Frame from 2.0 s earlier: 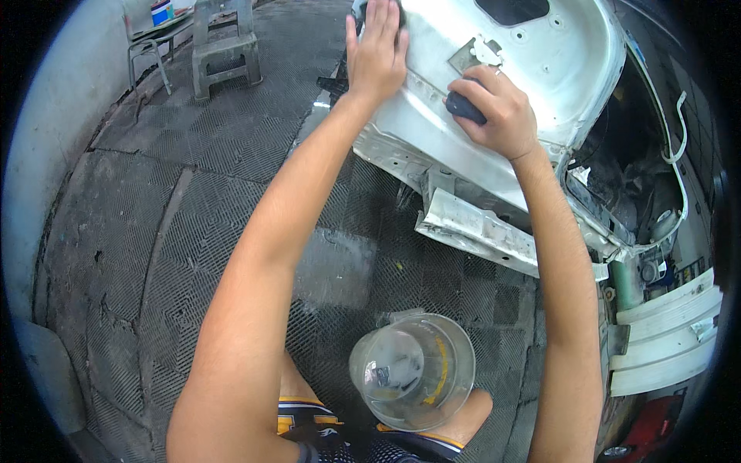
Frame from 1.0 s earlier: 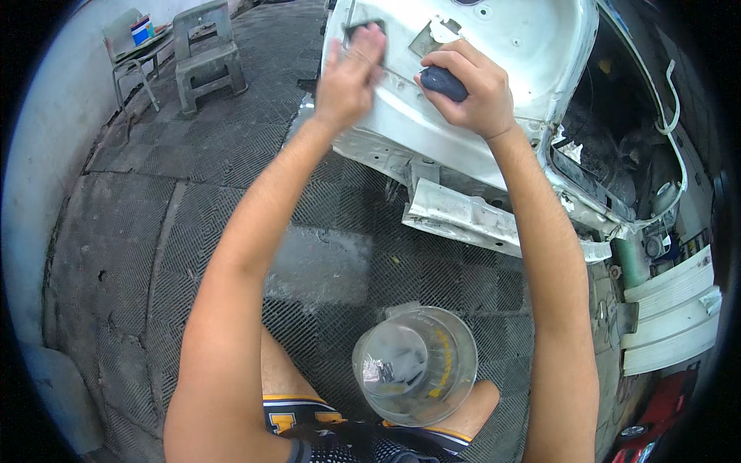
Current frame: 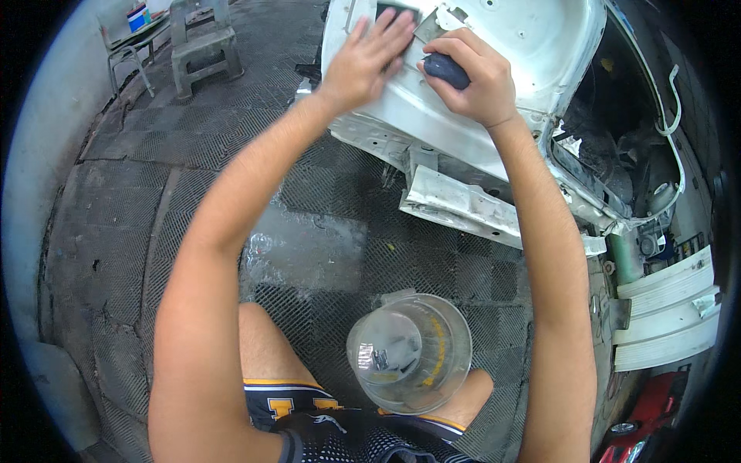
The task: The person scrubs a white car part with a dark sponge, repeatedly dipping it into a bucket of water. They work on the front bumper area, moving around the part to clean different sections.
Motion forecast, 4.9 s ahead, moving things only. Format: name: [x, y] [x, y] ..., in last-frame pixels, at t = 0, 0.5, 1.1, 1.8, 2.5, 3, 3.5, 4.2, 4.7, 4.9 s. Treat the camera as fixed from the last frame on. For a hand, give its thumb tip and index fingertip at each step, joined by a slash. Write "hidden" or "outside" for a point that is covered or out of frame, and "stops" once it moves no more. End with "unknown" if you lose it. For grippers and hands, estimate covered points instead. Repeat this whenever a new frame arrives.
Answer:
black sandpaper pad: [397, 17] [390, 40] [367, 29] [370, 19] [322, 253] [327, 285] [468, 62] [393, 138] [352, 185] [338, 274]
dark blue sponge cloth: [446, 71] [477, 62] [485, 50] [489, 59] [425, 276] [389, 343] [505, 34] [475, 202] [441, 296] [409, 341]
left hand: [399, 61]/[416, 32] [424, 62]/[399, 29] [392, 40]/[371, 17] [400, 11]/[376, 4] [312, 240]/[321, 245] [320, 273]/[330, 274] [489, 93]/[494, 55] [481, 61]/[474, 26] [351, 193]/[357, 167] [337, 270]/[335, 266]
right hand: [427, 68]/[431, 50] [459, 53]/[463, 42] [466, 37]/[477, 31] [470, 47]/[478, 37] [417, 263]/[418, 258] [377, 341]/[385, 331] [496, 34]/[506, 28] [495, 2]/outside [428, 308]/[424, 299] [393, 342]/[398, 332]

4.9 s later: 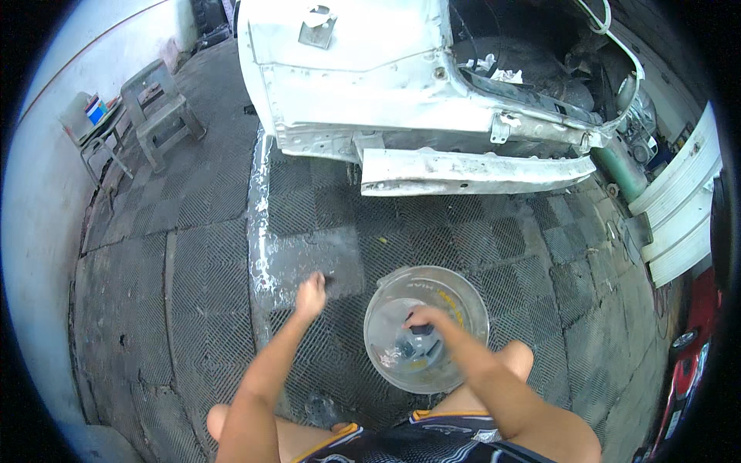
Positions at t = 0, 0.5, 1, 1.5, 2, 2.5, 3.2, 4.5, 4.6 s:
black sandpaper pad: [325, 281] [314, 275] [383, 1] [387, 53] [356, 66] [355, 46] [335, 34] [362, 44] [338, 34]
dark blue sponge cloth: [419, 324] [402, 311] outside [406, 11] outside outside outside outside outside
left hand: [322, 277]/[320, 275] [295, 269]/[307, 263] [410, 7]/[386, 4] [436, 39]/[402, 54] [378, 45]/[350, 74] [390, 33]/[356, 44] [373, 36]/[341, 34] [387, 43]/[351, 42] [370, 36]/[333, 35]
right hand: [402, 329]/[405, 320] [399, 298]/[389, 298] [410, 1]/outside [430, 12]/[411, 13] outside outside outside outside outside

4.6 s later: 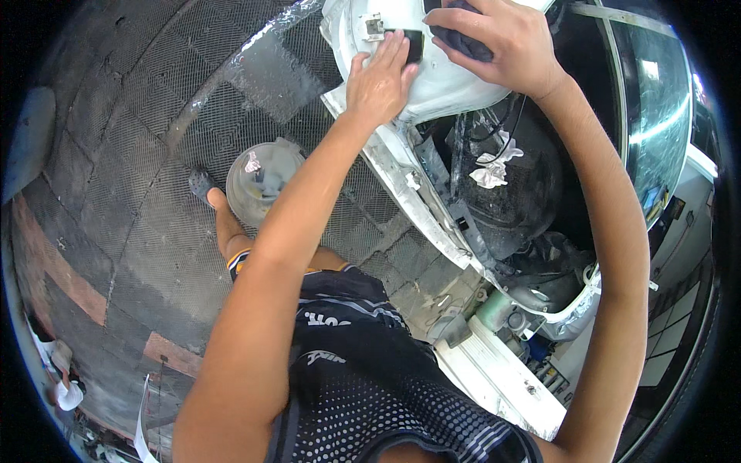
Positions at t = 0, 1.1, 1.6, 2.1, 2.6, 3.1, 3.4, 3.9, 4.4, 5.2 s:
black sandpaper pad: [404, 45] [147, 187] [102, 205] [95, 159] [122, 124] [109, 208] [105, 188] [102, 101] [99, 87] [102, 82]
dark blue sponge cloth: [463, 32] [332, 134] [306, 251] [297, 305] [289, 311] [316, 311] [316, 279] [342, 127] [356, 110] [339, 96]
left hand: [413, 71]/[405, 40] [133, 182]/[147, 184] [90, 192]/[102, 208] [87, 139]/[95, 151] [130, 113]/[126, 112] [113, 214]/[102, 201] [112, 199]/[103, 182] [107, 110]/[103, 92] [104, 92]/[100, 85] [106, 86]/[105, 74]
right hand: [451, 41]/[442, 21] [325, 146]/[321, 129] [411, 76]/[412, 78] [283, 305]/[296, 299] [285, 300]/[289, 295] [323, 297]/[322, 295] [324, 262]/[321, 260] [378, 111]/[366, 124] [394, 112]/[377, 121] [359, 116]/[347, 102]

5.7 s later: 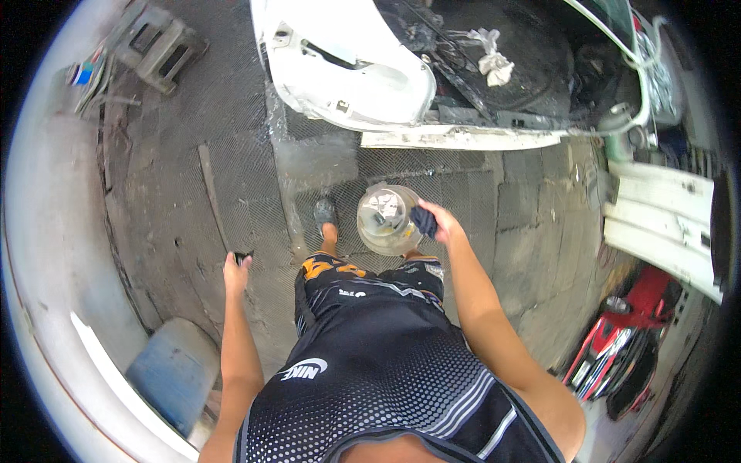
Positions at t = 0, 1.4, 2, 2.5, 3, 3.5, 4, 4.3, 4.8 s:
black sandpaper pad: [242, 257] [376, 225] [374, 166] [394, 120] [386, 113] [376, 106] [381, 108] [393, 119] [367, 103]
dark blue sponge cloth: [424, 220] [402, 218] [397, 172] [395, 108] stops
left hand: [250, 258]/[237, 252] [378, 217]/[372, 217] [379, 159]/[373, 158] [398, 111]/[389, 114] [392, 105]/[381, 110] [383, 99]/[369, 105] [391, 100]/[380, 110] [401, 109]/[390, 119] [373, 94]/[363, 110]
right hand: [420, 201]/[416, 204] [392, 216]/[394, 210] [397, 180]/[383, 171] [405, 110]/[387, 111] [404, 107]/[389, 111] [399, 105]/[386, 108] [400, 108]/[385, 112] [403, 109]/[388, 114] [396, 102]/[383, 108]

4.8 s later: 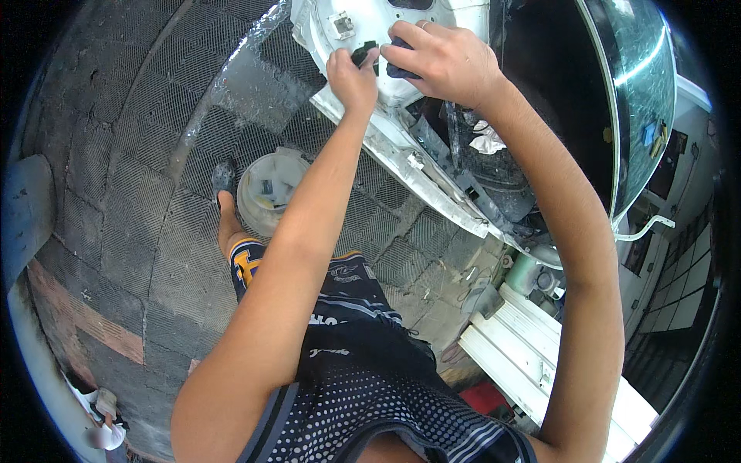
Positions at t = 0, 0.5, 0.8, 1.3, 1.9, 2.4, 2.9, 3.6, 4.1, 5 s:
black sandpaper pad: [366, 56] [361, 57] [350, 40] [355, 45] [357, 57] [359, 53] [353, 49] [370, 61] [378, 79] [358, 63]
left hand: [379, 52]/[355, 58] [369, 42]/[356, 51] [356, 32]/[344, 37] [357, 33]/[347, 44] [362, 40]/[349, 53] [365, 39]/[351, 53] [361, 36]/[345, 52] [379, 50]/[363, 62] [396, 69]/[374, 77] [364, 52]/[346, 59]

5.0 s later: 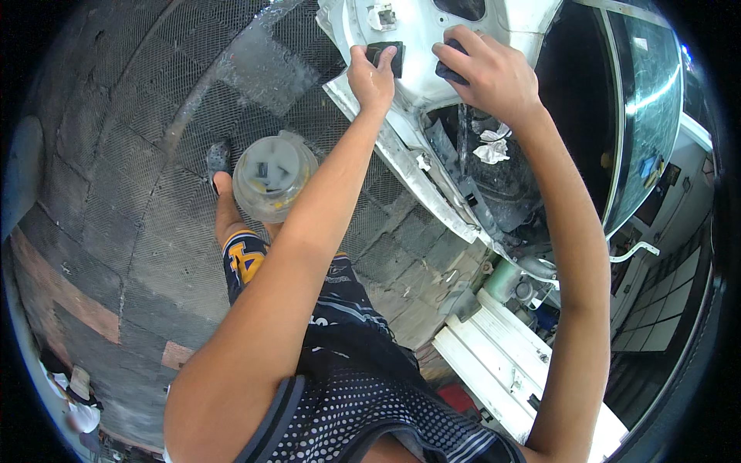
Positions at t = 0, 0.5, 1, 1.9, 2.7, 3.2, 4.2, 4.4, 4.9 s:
black sandpaper pad: [386, 58] [388, 48] [396, 59] [387, 48] [391, 73] [370, 50] [110, 218] [101, 257] [91, 87]
dark blue sponge cloth: [453, 63] [444, 60] [414, 26] [478, 38] [487, 46] [486, 44] [369, 145] [334, 256] [287, 227]
left hand: [393, 48]/[373, 52] [394, 36]/[375, 47] [397, 47]/[379, 57] [389, 40]/[375, 45] [403, 92]/[394, 70] [386, 54]/[365, 38] [106, 213]/[102, 208] [96, 251]/[95, 247] [93, 87]/[96, 77]
right hand: [452, 73]/[441, 52] [444, 69]/[436, 52] [431, 32]/[428, 27] [468, 34]/[468, 17] [473, 41]/[467, 22] [478, 44]/[474, 26] [354, 144]/[365, 124] [338, 241]/[343, 235] [300, 209]/[303, 206]

